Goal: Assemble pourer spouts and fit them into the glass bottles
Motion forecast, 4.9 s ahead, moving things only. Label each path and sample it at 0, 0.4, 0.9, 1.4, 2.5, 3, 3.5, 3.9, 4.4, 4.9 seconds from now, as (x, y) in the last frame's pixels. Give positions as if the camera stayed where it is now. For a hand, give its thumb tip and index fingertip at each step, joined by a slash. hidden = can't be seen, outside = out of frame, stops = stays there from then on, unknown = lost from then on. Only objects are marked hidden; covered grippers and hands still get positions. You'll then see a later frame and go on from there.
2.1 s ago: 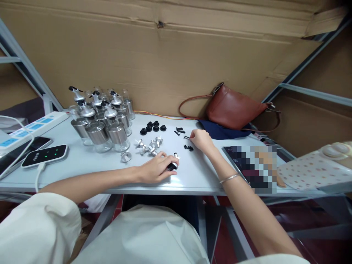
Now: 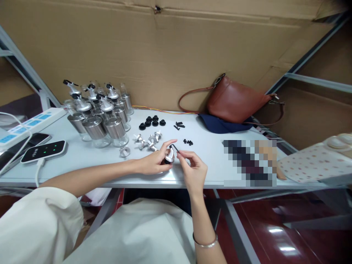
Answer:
silver pourer spout with black stopper: (169, 156) (170, 155) (169, 153) (166, 152) (168, 154) (174, 151) (174, 151) (176, 153) (177, 150) (174, 153)
black plastic lever: (175, 148) (174, 148) (172, 147) (168, 144) (171, 148) (176, 142) (176, 142) (175, 141) (173, 140) (172, 146)
left hand: (172, 166)/(178, 141) (177, 166)/(177, 141) (176, 164)/(176, 144) (175, 159)/(171, 147) (174, 160)/(176, 148) (176, 162)/(175, 140) (176, 167)/(174, 141) (175, 161)/(175, 153) (171, 148)/(174, 140) (170, 148)/(170, 147)
right hand: (179, 154)/(178, 154) (177, 155)/(176, 153) (174, 156)/(173, 146) (169, 161)/(169, 145) (165, 164)/(170, 153) (171, 158)/(179, 148) (171, 159)/(177, 146) (179, 154)/(177, 155) (181, 156)/(181, 149) (172, 159)/(175, 145)

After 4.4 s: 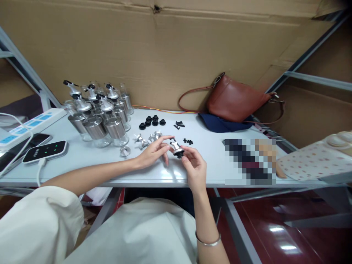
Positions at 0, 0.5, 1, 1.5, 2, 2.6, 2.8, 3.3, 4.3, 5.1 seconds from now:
silver pourer spout with black stopper: (177, 150) (174, 152) (184, 155) (184, 154) (183, 152) (204, 140) (187, 130) (182, 133) (183, 136) (182, 139)
black plastic lever: (173, 139) (172, 145) (181, 150) (181, 148) (182, 143) (209, 127) (189, 115) (184, 118) (184, 123) (184, 127)
glass bottle with steel sleeve: (79, 124) (79, 124) (79, 124) (77, 124) (113, 137) (172, 159) (174, 160) stops
left hand: (171, 147)/(174, 139) (170, 147)/(170, 146) (63, 85)/(56, 72) (81, 104)/(59, 99) unknown
right hand: (182, 155)/(181, 149) (172, 158)/(175, 145) (188, 150)/(184, 159) (186, 150)/(182, 159) (183, 153)/(179, 150) (199, 149)/(197, 138) (175, 150)/(183, 122) (173, 149)/(174, 129) (174, 149)/(174, 136) (177, 151)/(178, 145)

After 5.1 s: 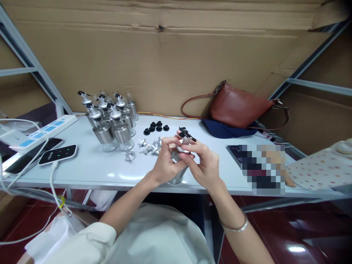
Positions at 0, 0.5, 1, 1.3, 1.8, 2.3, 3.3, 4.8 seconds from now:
silver pourer spout with black stopper: (184, 144) (57, 108) (69, 117) (76, 113) (78, 111) stops
black plastic lever: (186, 133) (39, 90) (60, 109) (68, 106) (72, 103) stops
glass bottle with steel sleeve: (177, 167) (79, 145) (86, 139) (89, 134) stops
silver pourer spout: (130, 156) (130, 156) (130, 156) (130, 156) (130, 156) (129, 154) (181, 161) (185, 159)
left hand: (195, 160)/(179, 147) (101, 124)/(49, 118) (94, 118)/(64, 119) (91, 114)/(70, 115) (98, 123)/(68, 115) (133, 154)/(129, 149) (180, 166)/(180, 163) (181, 171)/(186, 164)
right hand: (180, 156)/(181, 150) (193, 163)/(196, 150) (168, 176)/(165, 163) (162, 195)/(161, 164) (179, 190)/(160, 164) (178, 189)/(161, 163) (183, 164)/(184, 163) (199, 154)/(195, 144)

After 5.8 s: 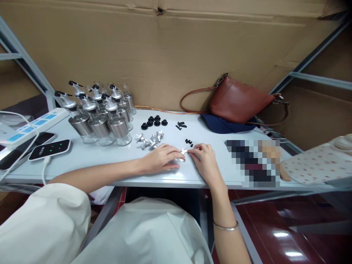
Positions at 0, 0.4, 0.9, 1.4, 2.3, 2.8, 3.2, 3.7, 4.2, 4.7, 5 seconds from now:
right hand: (190, 152)/(185, 152) (192, 153)/(189, 154) (191, 153)/(192, 149) (186, 150)/(191, 145) (186, 152)/(189, 149) (186, 152)/(186, 148) (190, 151)/(186, 143) (190, 151)/(181, 153) (190, 152)/(181, 154) (195, 141)/(193, 144) (191, 140)/(191, 143)

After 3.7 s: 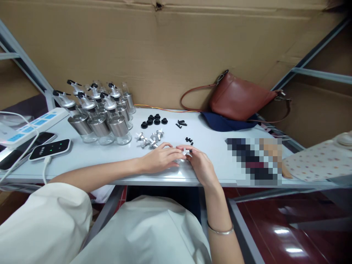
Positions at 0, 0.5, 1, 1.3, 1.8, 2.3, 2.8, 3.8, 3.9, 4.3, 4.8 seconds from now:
left hand: (178, 164)/(185, 159) (180, 167)/(185, 162) (181, 166)/(185, 159) (180, 166)/(184, 160) (180, 166)/(185, 160) (180, 166)/(184, 159) (180, 166)/(184, 160) (180, 167)/(184, 160) (180, 167)/(184, 160) (180, 163)/(181, 153) (178, 165)/(180, 153)
right hand: (190, 149)/(181, 151) (190, 150)/(181, 153) (195, 139)/(193, 142) (191, 139)/(192, 141) (190, 140)/(192, 142) (189, 136)/(189, 137) (189, 130)/(185, 131) (188, 133)/(186, 143) (189, 134)/(186, 143) (186, 146)/(180, 143) (176, 156)/(180, 141)

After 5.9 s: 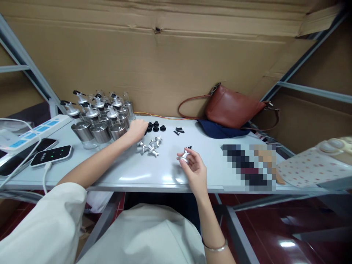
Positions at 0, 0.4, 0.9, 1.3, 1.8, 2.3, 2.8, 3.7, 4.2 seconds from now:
silver pourer spout: (184, 156) (185, 157) (185, 156) (185, 156) (186, 159) (182, 163) (181, 164) hidden hidden
black ribbed stopper: hidden hidden (146, 132) (147, 132) (175, 158) (173, 163) (174, 163) (179, 167) (179, 167)
left hand: (141, 127)/(143, 129) (142, 127)/(144, 129) (143, 128)/(143, 131) (144, 128)/(144, 130) (166, 157)/(165, 159) (166, 162)/(163, 163) (168, 163)/(170, 164) (174, 172)/(176, 169) (176, 173)/(177, 169)
right hand: (181, 159)/(184, 151) (181, 159)/(184, 151) (181, 160)/(184, 150) (181, 159)/(183, 150) (181, 159)/(191, 158) (176, 165)/(182, 158) (174, 168)/(179, 157) (170, 169)/(173, 153) (173, 169)/(172, 156)

